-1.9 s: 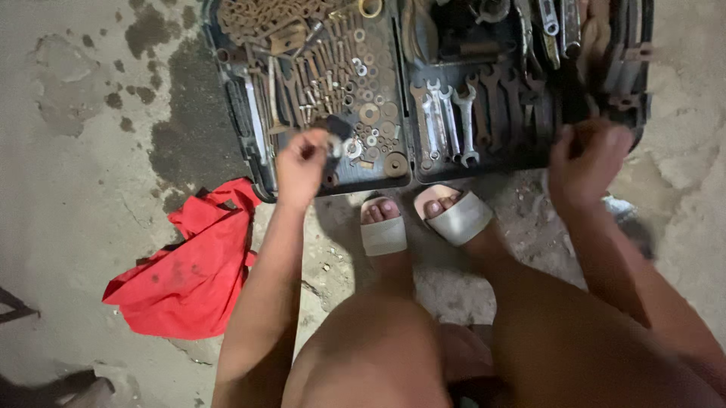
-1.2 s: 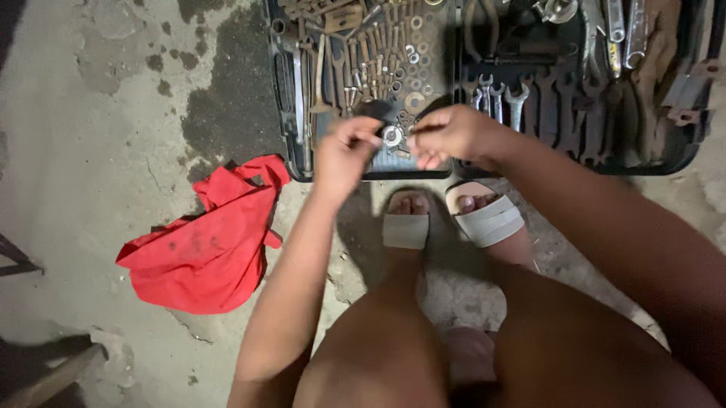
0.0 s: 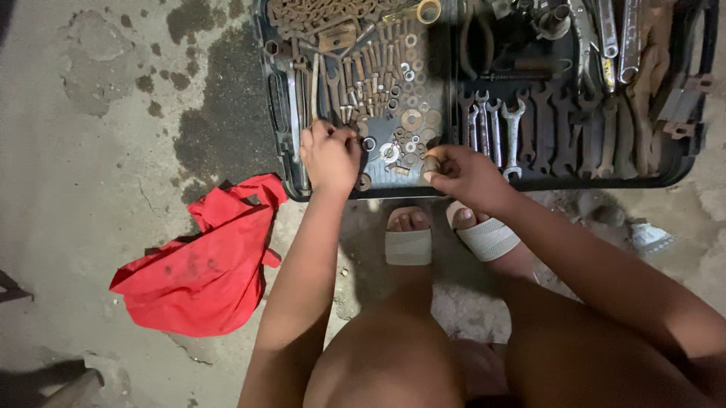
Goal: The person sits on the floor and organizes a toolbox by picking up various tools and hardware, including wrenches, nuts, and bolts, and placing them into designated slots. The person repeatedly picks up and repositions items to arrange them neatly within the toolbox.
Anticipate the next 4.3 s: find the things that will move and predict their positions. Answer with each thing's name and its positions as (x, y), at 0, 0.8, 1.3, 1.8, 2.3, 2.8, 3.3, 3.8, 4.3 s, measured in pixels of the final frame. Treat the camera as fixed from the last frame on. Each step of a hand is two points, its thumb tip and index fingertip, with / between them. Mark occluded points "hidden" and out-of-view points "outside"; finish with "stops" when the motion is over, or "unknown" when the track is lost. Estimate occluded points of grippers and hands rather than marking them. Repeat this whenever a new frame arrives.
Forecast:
left hand: (352, 144)/(353, 134) (361, 137)/(356, 126) (394, 149)/(385, 143) (385, 158)/(386, 141) (386, 160)/(384, 150) (415, 159)/(418, 156) (412, 130)/(411, 120) (413, 130)/(404, 109) (413, 128)/(409, 118)

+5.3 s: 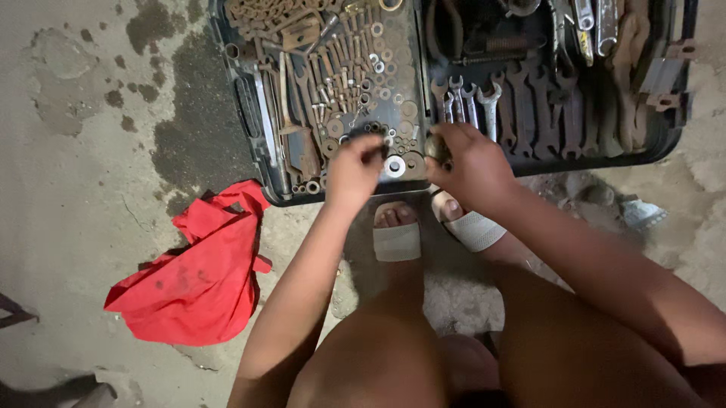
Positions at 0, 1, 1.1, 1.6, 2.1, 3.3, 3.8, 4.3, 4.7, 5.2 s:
stack of rusty washers: (436, 147) (428, 166) (425, 167) (357, 168) (351, 173) (359, 174) (373, 179) stops
left hand: (384, 156)/(385, 140) (421, 200)/(410, 168) (416, 198)/(404, 169) (363, 193)/(353, 163) (344, 173)/(344, 159) (357, 175)/(357, 164) (364, 177)/(371, 164) (379, 187)/(367, 165) (377, 185)/(369, 164) (378, 184)/(375, 173)
right hand: (428, 164)/(435, 127) (420, 182)/(421, 163) (417, 183)/(416, 165) (356, 183)/(358, 172) (360, 165)/(355, 156) (388, 160)/(391, 152) (422, 120)/(421, 114) (453, 114)/(452, 110) (418, 125)/(418, 117) (407, 113)/(411, 93)

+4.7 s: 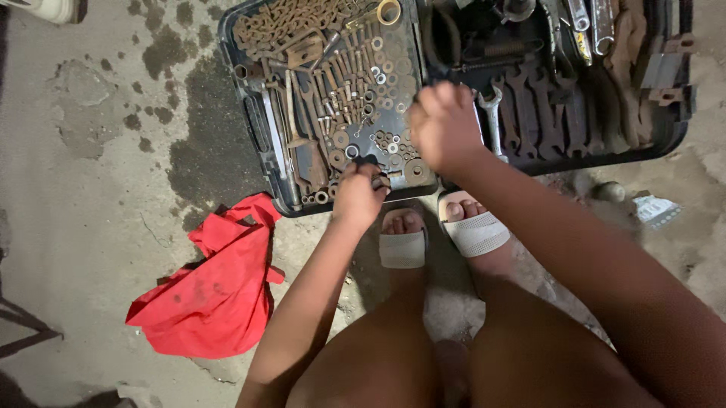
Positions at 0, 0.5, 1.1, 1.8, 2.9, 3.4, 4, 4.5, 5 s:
stack of rusty washers: (381, 184) (378, 187) (359, 172) (340, 187) (319, 195) (318, 194) (338, 189) (346, 180) (350, 189)
medium rusty washer: (340, 139) (340, 139) (340, 139) (340, 139) hidden (323, 147) (341, 168) (348, 172) hidden
left hand: (384, 190)/(376, 170) (385, 189)/(382, 178) (355, 176)/(354, 160) (332, 190)/(336, 176) (306, 198)/(312, 181) (307, 197)/(311, 180) (326, 194)/(328, 176) (333, 186)/(337, 169) (334, 184)/(342, 174)
right hand: (421, 129)/(421, 121) (411, 118)/(413, 99) (373, 166)/(375, 160) (353, 160)/(348, 154) (332, 144)/(329, 131) (331, 148)/(325, 140) (346, 165)/(343, 157) (359, 169)/(351, 160) (400, 75)/(403, 66)

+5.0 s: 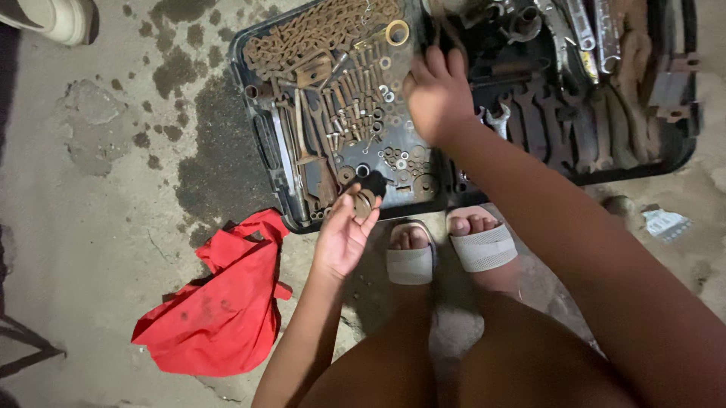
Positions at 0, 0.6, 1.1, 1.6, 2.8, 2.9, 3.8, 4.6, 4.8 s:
stack of rusty washers: (363, 204) (359, 219) (352, 214) (349, 217) (349, 208) (350, 207) (368, 208) (358, 212) (359, 212)
right hand: (415, 91)/(418, 83) (416, 93)/(417, 72) (383, 130)/(391, 126) (373, 162)/(382, 157) (367, 185)/(368, 178) (365, 198)/(367, 191) (413, 81)/(415, 75) (412, 78)/(410, 69) (411, 74)/(410, 64)

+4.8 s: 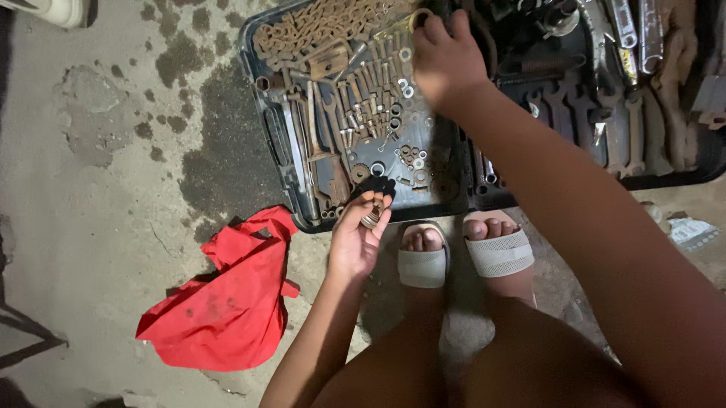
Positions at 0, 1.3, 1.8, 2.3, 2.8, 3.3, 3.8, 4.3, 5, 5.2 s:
stack of rusty washers: (371, 216) (367, 218) (375, 224) (383, 226) (376, 212) hidden hidden hidden hidden hidden
left hand: (365, 206)/(368, 197) (361, 208)/(363, 194) (371, 208)/(379, 202) (380, 208)/(392, 210) (395, 210)/(390, 202) (376, 201)/(369, 192) (385, 200)/(386, 184) (386, 202)/(390, 178) (399, 209)/(391, 186) (400, 210)/(388, 184)
right hand: (431, 71)/(430, 60) (385, 208)/(386, 201) (408, 227)/(399, 222) (419, 228)/(402, 229) (449, 205)/(433, 192) (455, 208)/(442, 186) (456, 210)/(445, 191) (456, 209)/(445, 191) (453, 206)/(445, 188) (445, 182)/(439, 166)

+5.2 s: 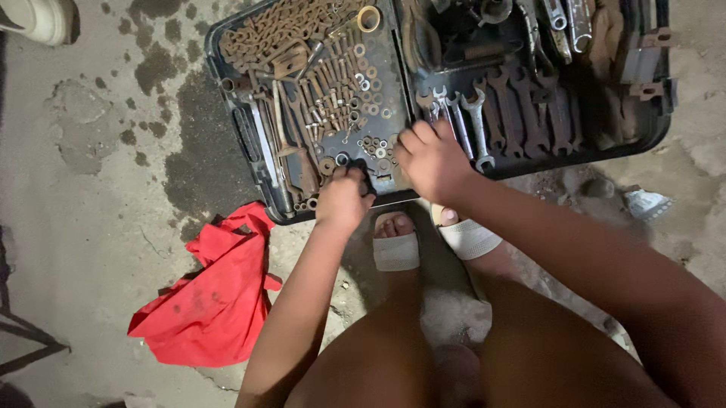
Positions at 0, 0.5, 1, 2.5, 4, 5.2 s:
left hand: (371, 200)/(358, 177) (369, 196)/(356, 179) (340, 195)/(343, 187) (347, 191)/(347, 181) (370, 196)/(359, 182) (371, 193)/(362, 182)
right hand: (405, 167)/(398, 153) (396, 149)/(396, 139) (400, 148)/(392, 138) (387, 181)/(382, 171) (419, 145)/(415, 137) (436, 151)/(426, 132)

